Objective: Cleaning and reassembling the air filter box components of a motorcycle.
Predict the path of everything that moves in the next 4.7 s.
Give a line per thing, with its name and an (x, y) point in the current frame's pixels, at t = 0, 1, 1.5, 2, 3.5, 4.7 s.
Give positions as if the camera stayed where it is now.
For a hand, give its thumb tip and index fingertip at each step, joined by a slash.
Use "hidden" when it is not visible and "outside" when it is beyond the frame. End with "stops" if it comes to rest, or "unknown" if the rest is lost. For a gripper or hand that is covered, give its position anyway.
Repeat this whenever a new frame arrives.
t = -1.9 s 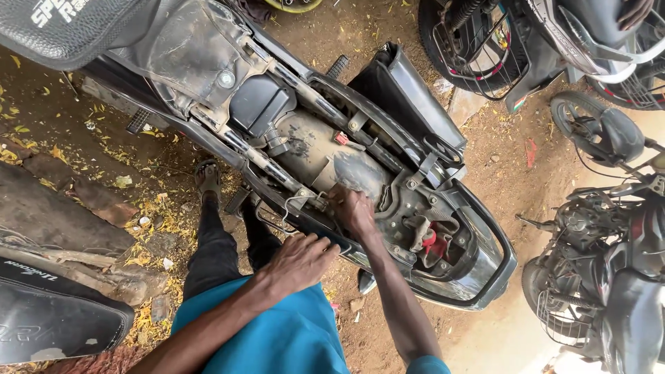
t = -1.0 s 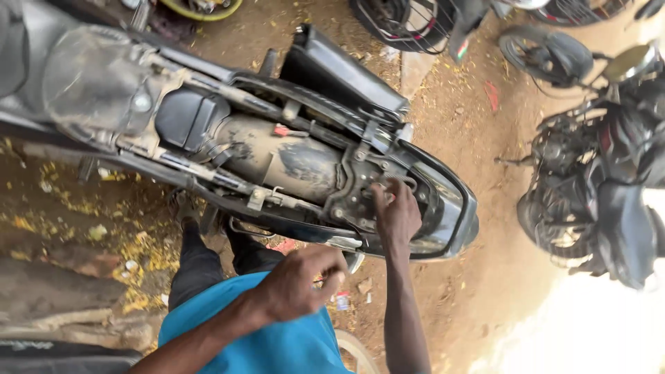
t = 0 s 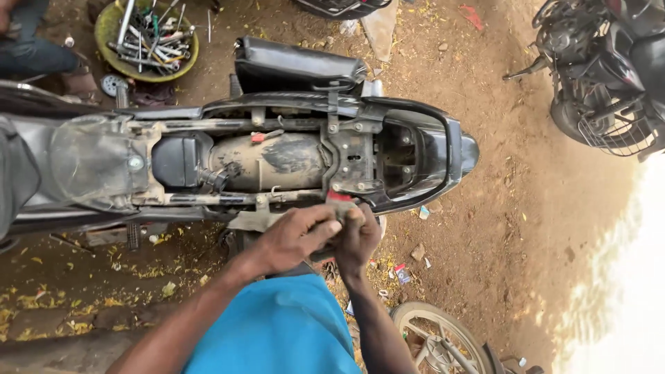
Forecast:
red and grey rag: (335, 211) (331, 247) (344, 251) (318, 218) (317, 229) (309, 214)
thin rubber gasket: (341, 215) (316, 241) (326, 245) (307, 219) (308, 222) (289, 225)
left hand: (336, 225)/(331, 229) (318, 241)/(319, 216) (305, 236)/(307, 227) (303, 239)/(303, 216) (300, 228)/(291, 220) (285, 238)/(277, 203)
right hand: (354, 211)/(348, 224) (332, 248)/(330, 246) (348, 252)/(339, 232) (317, 229)/(325, 228) (326, 239)/(325, 236) (322, 238)/(321, 240)

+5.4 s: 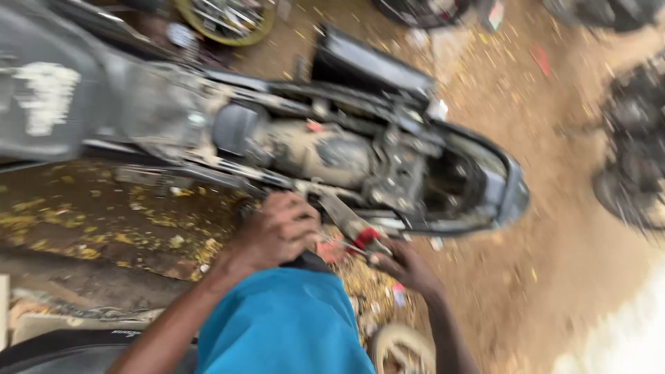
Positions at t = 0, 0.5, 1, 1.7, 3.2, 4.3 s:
red and grey rag: (359, 232) (352, 236) (422, 234) (388, 223) (346, 226) (345, 251)
thin rubber gasket: (341, 243) (347, 250) (321, 223) (337, 209) (344, 233) (328, 237)
left hand: (314, 237)/(314, 227) (343, 262)/(341, 254) (308, 236)/(307, 231) (331, 223)/(336, 222) (337, 243)/(327, 245) (312, 234)/(310, 228)
right hand: (373, 258)/(367, 249) (359, 255)/(358, 252) (504, 229)/(486, 228) (426, 241)/(412, 214) (356, 221)/(343, 217) (360, 229)/(343, 232)

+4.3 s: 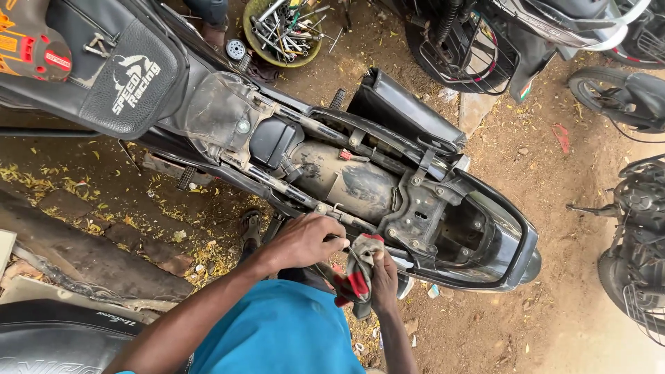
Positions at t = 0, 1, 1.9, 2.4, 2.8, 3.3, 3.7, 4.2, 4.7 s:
red and grey rag: (361, 268) (386, 246) (395, 264) (384, 251) (390, 265) (385, 262) (388, 254) (385, 255) (501, 250)
thin rubber gasket: (351, 250) (374, 242) (366, 247) (377, 259) (371, 259) (362, 257) (377, 266) (356, 246) (307, 211)
left hand: (343, 243)/(340, 238) (376, 259)/(375, 244) (346, 246)/(339, 232) (373, 273)/(373, 262) (355, 257)/(357, 250) (352, 265)/(354, 250) (377, 279)/(375, 260) (348, 243)/(343, 236) (323, 239)/(320, 234)
right hand: (381, 251)/(362, 250) (392, 239)/(386, 230) (410, 250)/(405, 242) (385, 248)/(383, 240) (403, 263)/(399, 254) (400, 258)/(397, 250) (389, 250)/(385, 242) (394, 250)/(387, 246) (544, 264)/(539, 254)

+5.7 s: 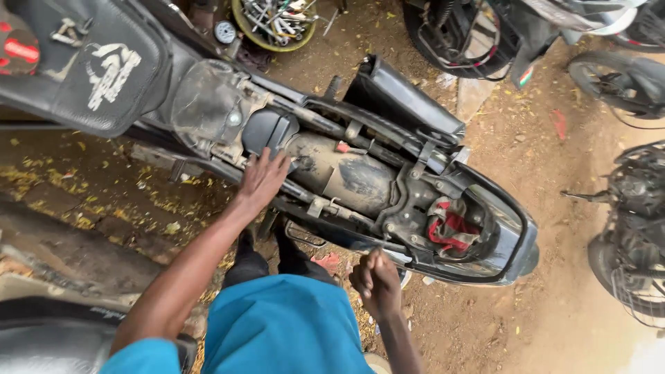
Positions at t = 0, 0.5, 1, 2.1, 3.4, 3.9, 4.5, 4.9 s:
thin rubber gasket: (331, 247) (340, 260) (341, 254) (340, 250) (337, 252) (336, 252) (301, 226) (237, 198)
left hand: (275, 173)/(283, 157) (280, 159)/(288, 150) (278, 161)/(286, 153) (285, 167)/(292, 158) (270, 161)/(279, 149) (278, 167)/(287, 152) (293, 196)/(283, 196) (233, 213)/(243, 219)
right hand: (374, 260)/(366, 270) (380, 269)/(370, 274) (370, 258)/(359, 262) (365, 256)/(355, 259) (361, 255)/(351, 260) (360, 256)/(350, 261) (309, 238)/(302, 248) (276, 222)/(279, 215)

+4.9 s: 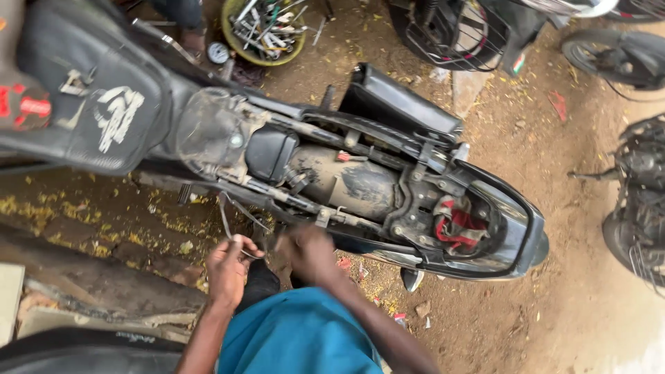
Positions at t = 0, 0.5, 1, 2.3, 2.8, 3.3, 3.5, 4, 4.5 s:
thin rubber gasket: (241, 223) (224, 272) (220, 282) (227, 262) (227, 249) (220, 252) (224, 244) hidden hidden
black air filter box cover: (272, 155) (270, 158) (270, 161) (274, 166) (278, 167) (283, 164) (278, 161) (307, 212) (336, 221)
left hand: (239, 239)/(250, 244) (220, 275)/(230, 277) (219, 277)/(229, 278) (227, 266)/(236, 269) (224, 261)/(234, 264) (226, 258)/(236, 260) (224, 253)/(234, 254) (259, 220)/(277, 207) (291, 215)/(305, 204)
right hand: (283, 243)/(285, 236) (285, 189)/(295, 171) (286, 191)/(295, 173) (295, 195)/(305, 179) (304, 199)/(313, 181) (309, 199)/(317, 180) (318, 201)/(325, 180) (345, 254)/(326, 254) (411, 313)/(392, 318)

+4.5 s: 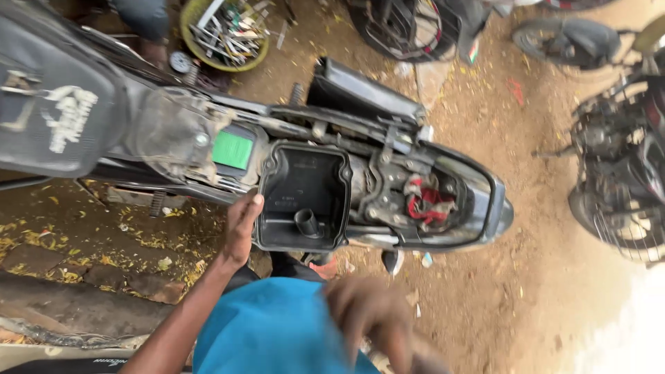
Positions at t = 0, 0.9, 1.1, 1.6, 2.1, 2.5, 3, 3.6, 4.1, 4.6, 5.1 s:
thin rubber gasket: hidden hidden hidden hidden hidden (399, 187) (394, 160) (305, 221) (325, 209) (328, 231) (336, 226)
black air filter box cover: (302, 198) (313, 198) (304, 207) (324, 247) (336, 254) (316, 238) (323, 232) (330, 221) (330, 218) (333, 221) (340, 226)
left hand: (258, 199)/(273, 189) (271, 192)/(280, 198) (262, 197)/(274, 192) (294, 222)/(304, 215) (309, 227)/(315, 217) (292, 219)/(302, 211) (299, 211)/(307, 204) (302, 207)/(312, 195) (296, 209)/(300, 180) (300, 211)/(302, 183) (310, 216)/(318, 202)
right hand: (379, 269)/(364, 280) (368, 311)/(362, 309) (381, 237)/(372, 235) (342, 188)/(334, 178) (354, 206)/(346, 205) (402, 201)/(390, 196) (412, 185)/(398, 183) (322, 261)/(319, 246) (336, 259)/(340, 243) (381, 211)/(387, 206) (405, 215)/(389, 208)

